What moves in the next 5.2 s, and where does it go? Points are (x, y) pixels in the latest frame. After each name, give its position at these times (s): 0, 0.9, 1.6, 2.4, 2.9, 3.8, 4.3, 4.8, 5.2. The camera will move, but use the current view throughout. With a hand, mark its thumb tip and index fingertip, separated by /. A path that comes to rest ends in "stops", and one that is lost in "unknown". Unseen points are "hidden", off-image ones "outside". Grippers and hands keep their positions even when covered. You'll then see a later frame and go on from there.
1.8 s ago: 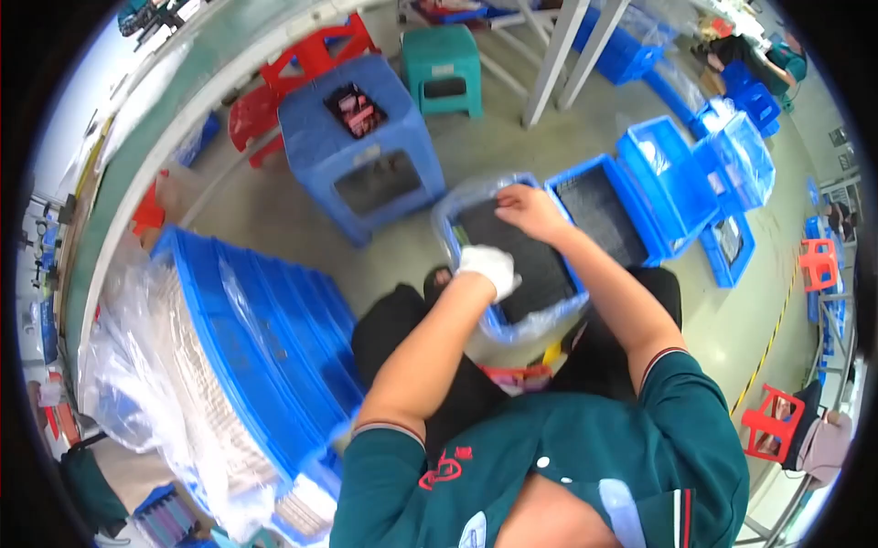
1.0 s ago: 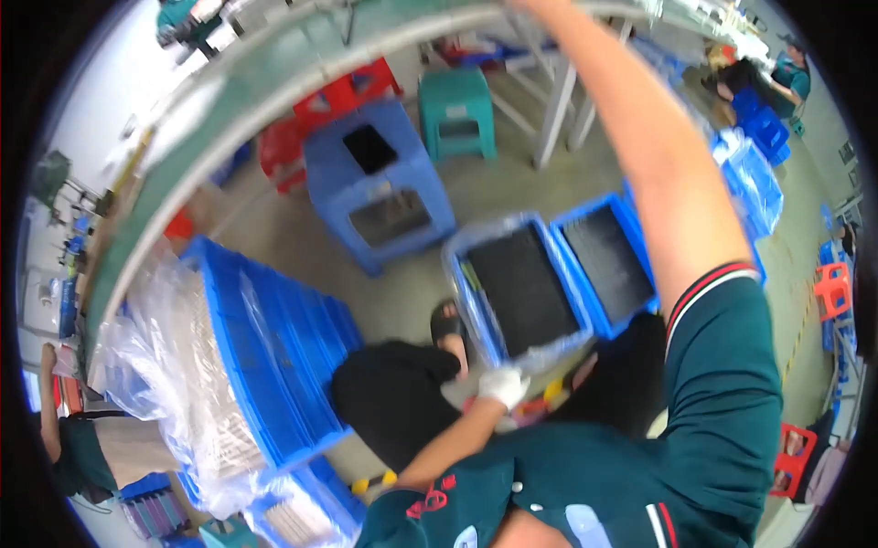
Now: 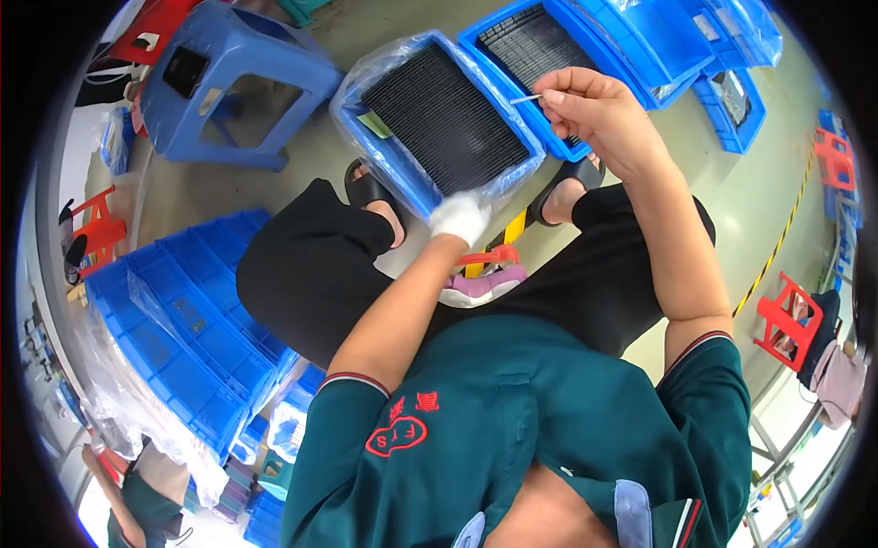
thin metal pin: (528, 99) hidden (676, 177) (673, 193) (657, 193) hidden hidden hidden (427, 130)
bunch of long black strips: hidden (494, 40) (498, 36) (506, 64) (527, 63) (448, 269) (448, 310) (396, 258) (322, 181)
left hand: (489, 204)/(480, 202) (506, 66)/(495, 47) (509, 45)/(501, 30) (521, 56)/(518, 57) (533, 74)/(543, 60) (462, 280)/(489, 200) (434, 280)/(486, 244) (379, 237)/(413, 178) (301, 168)/(291, 126)
right hand: (547, 94)/(533, 87) (663, 212)/(679, 199) (682, 186)/(691, 175) (677, 199)/(685, 195) (662, 195)/(673, 189) (386, 18)/(368, 47) (332, 222)/(358, 218) (375, 54)/(369, 71) (459, 99)/(440, 111)

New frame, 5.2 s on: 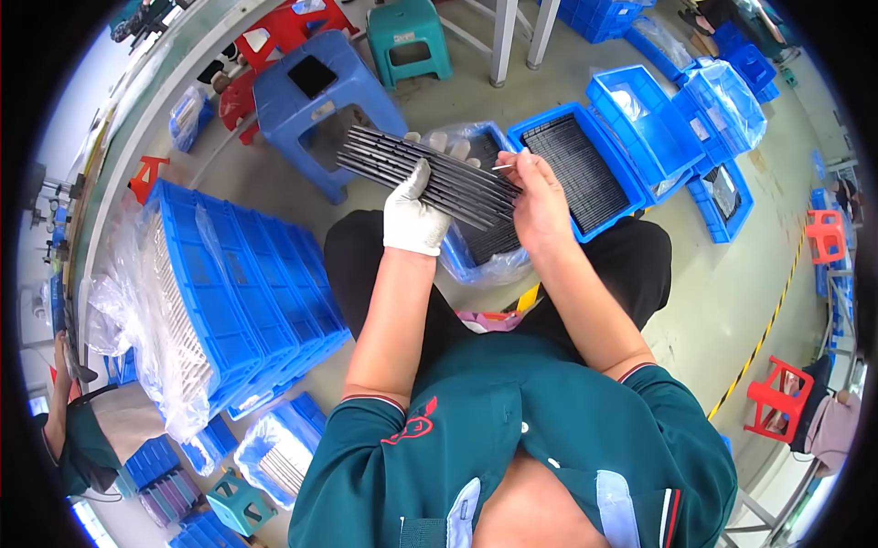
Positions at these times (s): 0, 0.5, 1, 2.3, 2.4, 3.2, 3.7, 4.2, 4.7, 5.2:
thin metal pin: (502, 167) (491, 127) (506, 98) (512, 78) (520, 84) (500, 125) (494, 126) (499, 127) (501, 126) (493, 131)
bunch of long black strips: (428, 178) (427, 139) (445, 90) (436, 94) (432, 97) (432, 110) (433, 113) (434, 110) (432, 111) (427, 113)
left hand: (420, 163)/(416, 138) (424, 115)/(426, 97) (435, 71)/(444, 55) (435, 79)/(433, 64) (428, 80)/(428, 66) (438, 94)/(438, 82) (442, 100)/(441, 89) (444, 98)/(445, 86) (447, 99)/(443, 90) (443, 102)/(441, 94)
right hand: (526, 151)/(512, 158) (517, 109)/(502, 113) (529, 82)/(514, 87) (532, 71)/(521, 74) (538, 75)/(527, 78) (512, 112)/(513, 112) (504, 116)/(510, 114) (505, 120)/(503, 121) (506, 109)/(505, 115) (502, 119)/(506, 117)

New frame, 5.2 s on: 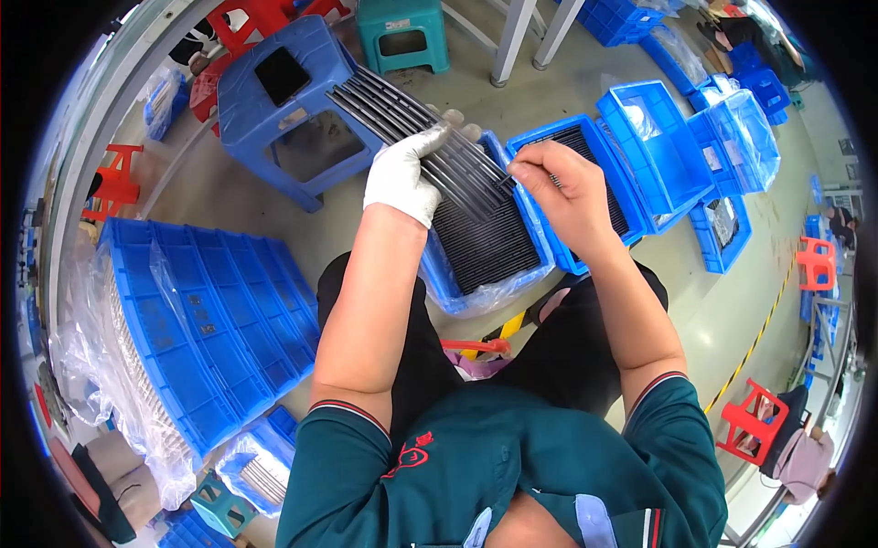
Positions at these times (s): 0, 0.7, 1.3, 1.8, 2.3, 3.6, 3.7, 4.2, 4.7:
left hand: (440, 128)/(438, 115) (442, 132)/(445, 120) (450, 136)/(457, 128) (444, 129)/(443, 115) (443, 129)/(437, 110) (448, 134)/(440, 120) stops
right hand: (517, 167)/(523, 163) (507, 184)/(510, 176) (514, 189)/(524, 184) (517, 167)/(524, 164) (517, 171)/(522, 168) (512, 179)/(525, 176) (510, 182)/(521, 178) (510, 179)/(516, 172) (504, 183)/(510, 176)

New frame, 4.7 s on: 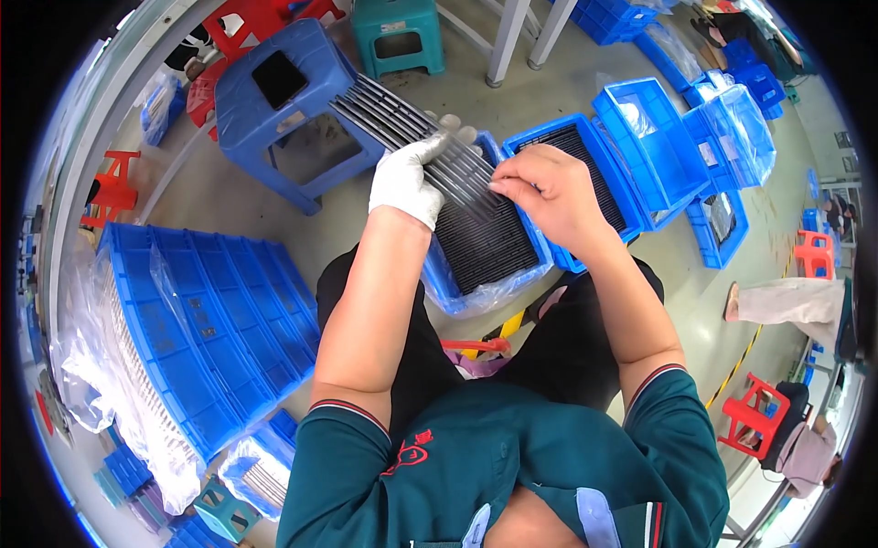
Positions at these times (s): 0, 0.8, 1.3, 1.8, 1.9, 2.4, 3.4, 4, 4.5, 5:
thin metal pin: (487, 190) (496, 186) (511, 175) (498, 189) (499, 189) (493, 196) (511, 179) (486, 247) (495, 227) (486, 224)
bunch of long black strips: (417, 142) (429, 137) (431, 132) (428, 135) (426, 134) (426, 144) (424, 141) (442, 162) (423, 156) (379, 167)
small bunch of long black strips: hidden hidden hidden hidden hidden hidden hidden hidden (465, 139) (506, 159)
left hand: (442, 133)/(434, 120) (446, 134)/(448, 109) (451, 141)/(445, 101) (448, 147)/(444, 99) (446, 143)/(444, 97) (443, 133)/(441, 105) (444, 142)/(437, 107) (456, 154)/(464, 127) (448, 125)/(470, 119) (390, 135)/(411, 125)
right hand: (501, 183)/(506, 175) (511, 180)/(517, 173) (525, 171)/(531, 165) (512, 184)/(518, 176) (513, 184)/(519, 177) (507, 196)/(518, 189) (521, 173)/(525, 170) (491, 235)/(487, 231) (501, 204)/(495, 208) (501, 212)/(495, 212)

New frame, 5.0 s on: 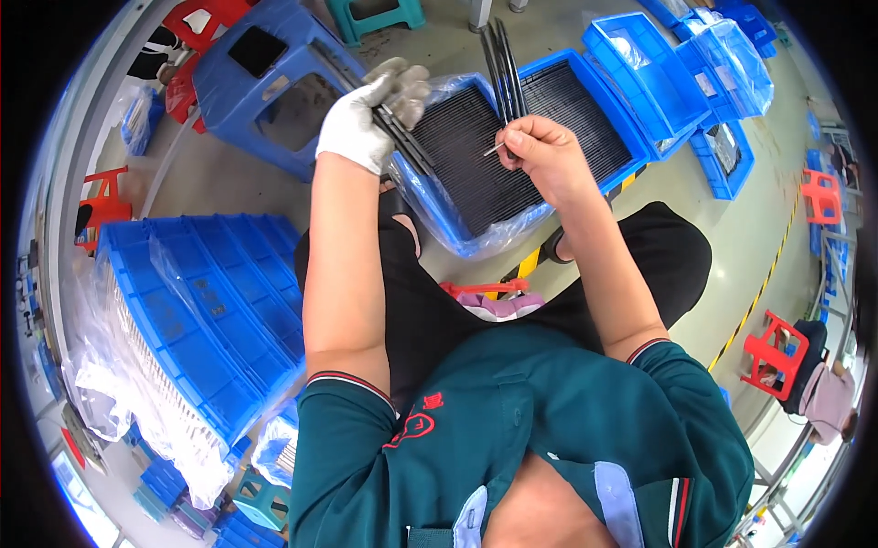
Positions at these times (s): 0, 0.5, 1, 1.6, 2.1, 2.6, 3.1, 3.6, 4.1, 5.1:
thin metal pin: (494, 149) (474, 197) (433, 167) (443, 161) (466, 98) (500, 110) (500, 121) (509, 121) (493, 128) (489, 135)
bunch of long black strips: (375, 110) (343, 130) (336, 141) (333, 127) (361, 103) (408, 80) stops
small bunch of long black strips: (505, 85) (507, 177) (471, 149) (468, 150) hidden hidden hidden hidden hidden hidden
left hand: (382, 76)/(401, 66) (352, 95)/(371, 82) (338, 113)/(355, 99) (320, 110)/(352, 90) (347, 84)/(366, 64) (413, 60)/(425, 42) (427, 63)/(436, 50) stops
right hand: (508, 136)/(502, 137) (485, 186)/(482, 191) (440, 159)/(439, 164) (442, 155)/(446, 160) (469, 86)/(471, 92) (512, 102)/(515, 99) (514, 121)/(523, 113) (518, 113)/(531, 111) (509, 121)/(517, 116) (505, 138)/(508, 131)

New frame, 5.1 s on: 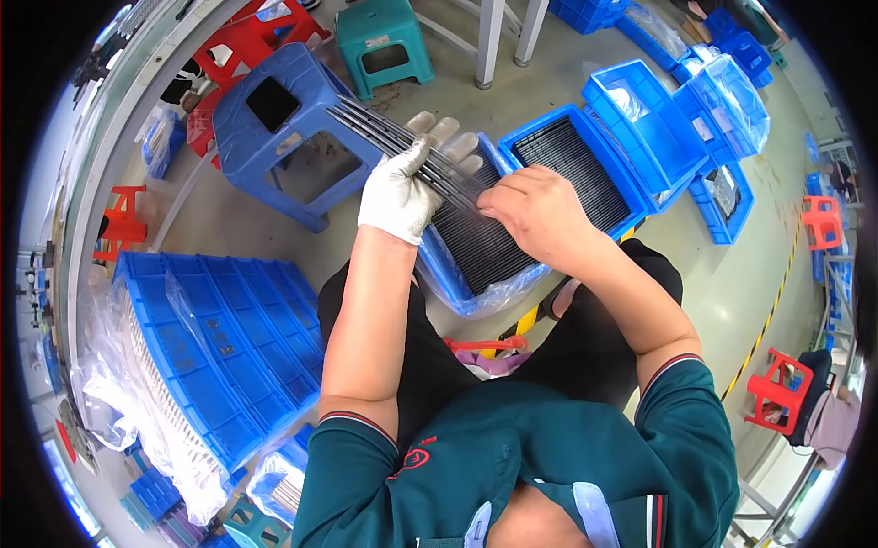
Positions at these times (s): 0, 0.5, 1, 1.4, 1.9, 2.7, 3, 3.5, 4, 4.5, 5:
thin metal pin: (476, 211) (477, 199) (481, 196) (468, 209) (530, 187) (629, 220) (630, 220) (625, 226) (623, 226) (616, 223) (608, 221)
bunch of long black strips: (407, 152) (403, 152) (403, 153) (403, 149) (437, 188) (474, 221) (470, 214) stops
left hand: (419, 137)/(428, 118) (417, 135)/(424, 116) (416, 136)/(424, 117) (419, 137)/(425, 118) (452, 185)/(452, 179) (473, 224)/(470, 223) (478, 219)/(470, 208) (471, 221)/(471, 218) (473, 220)/(471, 214) (453, 213)/(438, 204) (428, 202)/(420, 207)
right hand: (491, 213)/(494, 207) (490, 195)/(496, 189) (491, 192)/(499, 184) (479, 204)/(485, 197) (542, 181)/(547, 176) (642, 224)/(647, 214) (640, 226)/(647, 212) (634, 233)/(640, 217) (629, 231)/(638, 217) (625, 229)/(632, 212) (614, 231)/(621, 213)

